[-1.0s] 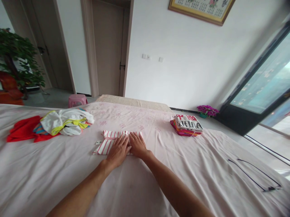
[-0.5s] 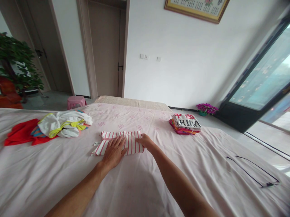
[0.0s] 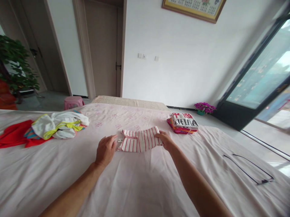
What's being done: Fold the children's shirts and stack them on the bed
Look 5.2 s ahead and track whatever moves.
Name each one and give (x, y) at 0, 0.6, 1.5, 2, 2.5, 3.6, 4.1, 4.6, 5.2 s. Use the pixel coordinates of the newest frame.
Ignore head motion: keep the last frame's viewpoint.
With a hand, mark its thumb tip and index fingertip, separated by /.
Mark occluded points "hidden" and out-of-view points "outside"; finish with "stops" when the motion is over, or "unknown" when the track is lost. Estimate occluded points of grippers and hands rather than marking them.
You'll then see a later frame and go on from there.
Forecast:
red and white striped shirt: (140, 141) (130, 140) (125, 140) (129, 140) (128, 139) (185, 116) (184, 118) (179, 120) (185, 118)
left hand: (115, 141)/(118, 136) (108, 140)/(111, 133) (122, 149)/(124, 148) (121, 145)/(122, 148) (117, 142)/(118, 142) unknown
right hand: (154, 135)/(153, 134) (124, 131)/(127, 123) (127, 140)/(126, 132) (135, 138)/(136, 135) (133, 139)/(133, 135) (189, 115)/(189, 115) (191, 112)/(193, 109) (181, 116)/(181, 113) (156, 133)/(156, 128)

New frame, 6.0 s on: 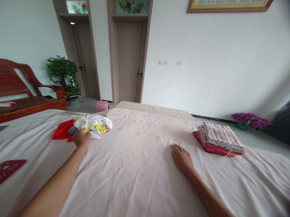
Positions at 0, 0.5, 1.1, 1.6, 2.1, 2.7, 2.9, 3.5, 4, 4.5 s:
white printed shirt with lime trim: (88, 124) (139, 142) (138, 142) (138, 147) (149, 154) (148, 155) (148, 155) (149, 157) (145, 150) (156, 116)
left hand: (90, 131)/(89, 130) (140, 158)/(149, 157) (128, 148)/(130, 148) (148, 175)/(150, 175) (141, 155)/(142, 151) (129, 144)/(129, 144) (124, 140)/(123, 140) (118, 137)/(117, 142) (115, 118)/(113, 121) (124, 112)/(122, 112)
right hand: (174, 151)/(172, 146) (174, 152)/(173, 147) (172, 155)/(169, 147) (163, 158)/(158, 150) (183, 148)/(181, 148) (181, 155)/(180, 146) (181, 156)/(179, 153) (189, 157)/(188, 158) (192, 131)/(191, 134) (202, 120)/(200, 122)

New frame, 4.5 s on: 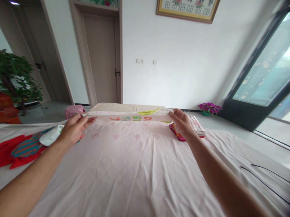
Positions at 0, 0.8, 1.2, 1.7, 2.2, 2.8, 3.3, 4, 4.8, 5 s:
white printed shirt with lime trim: (130, 115) (130, 145) (129, 149) (130, 152) stops
left hand: (90, 116)/(90, 116) (90, 164)/(93, 163) (87, 172)/(91, 172) (114, 153)/(122, 151) (125, 145)/(124, 138) (133, 139)/(134, 133) (115, 133)/(112, 128) (117, 164)/(118, 151) (114, 166)/(117, 154) (111, 170)/(115, 157)
right hand: (170, 114)/(169, 115) (170, 162)/(165, 160) (171, 168)/(165, 169) (155, 150)/(149, 146) (144, 155)/(145, 144) unknown

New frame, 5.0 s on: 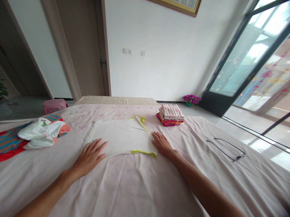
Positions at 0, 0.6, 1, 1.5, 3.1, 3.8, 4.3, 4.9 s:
white printed shirt with lime trim: (120, 137) (119, 138) (116, 137) (115, 138) (115, 137) (113, 138) (116, 141) (120, 140)
left hand: (103, 154)/(106, 143) (99, 160)/(103, 148) (99, 161)/(103, 148) (99, 160)/(102, 148) (90, 137)/(87, 133) (85, 146)/(82, 136) unknown
right hand: (153, 141)/(152, 133) (159, 150)/(154, 150) (146, 134)/(145, 136) (142, 144)/(138, 142) (139, 134)/(140, 135) (139, 143)/(140, 142) (146, 141)/(149, 145) (137, 147)/(136, 136)

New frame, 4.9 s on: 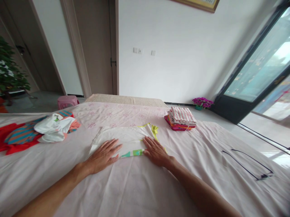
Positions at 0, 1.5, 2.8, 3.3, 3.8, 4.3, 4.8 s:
left hand: (116, 158)/(122, 146) (104, 156)/(109, 143) (105, 130)/(107, 129) (98, 141)/(102, 140) (115, 137)/(120, 138) (125, 151)/(129, 141) (112, 154)/(115, 142)
right hand: (144, 152)/(143, 140) (153, 125)/(151, 124) (152, 130)/(149, 131) (157, 139)/(153, 139) (147, 136)/(143, 133) (143, 146)/(144, 136) (147, 143)/(147, 135)

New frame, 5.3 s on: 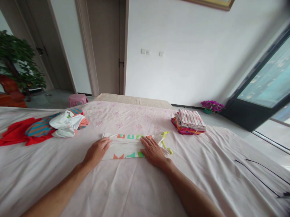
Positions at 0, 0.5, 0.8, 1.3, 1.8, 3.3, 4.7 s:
white printed shirt with lime trim: (129, 146) (129, 146) (129, 147) (133, 147) (145, 147) (147, 147) (162, 148)
left hand: (109, 144)/(112, 141) (103, 142)/(96, 142) (105, 140)/(101, 143) (112, 135)/(111, 135) (140, 135)/(140, 136) unknown
right hand: (142, 150)/(141, 139) (142, 150)/(141, 139) (143, 150)/(141, 139) (148, 144)/(145, 138) (160, 138)/(155, 134) (155, 142)/(153, 132) (164, 132)/(156, 138)

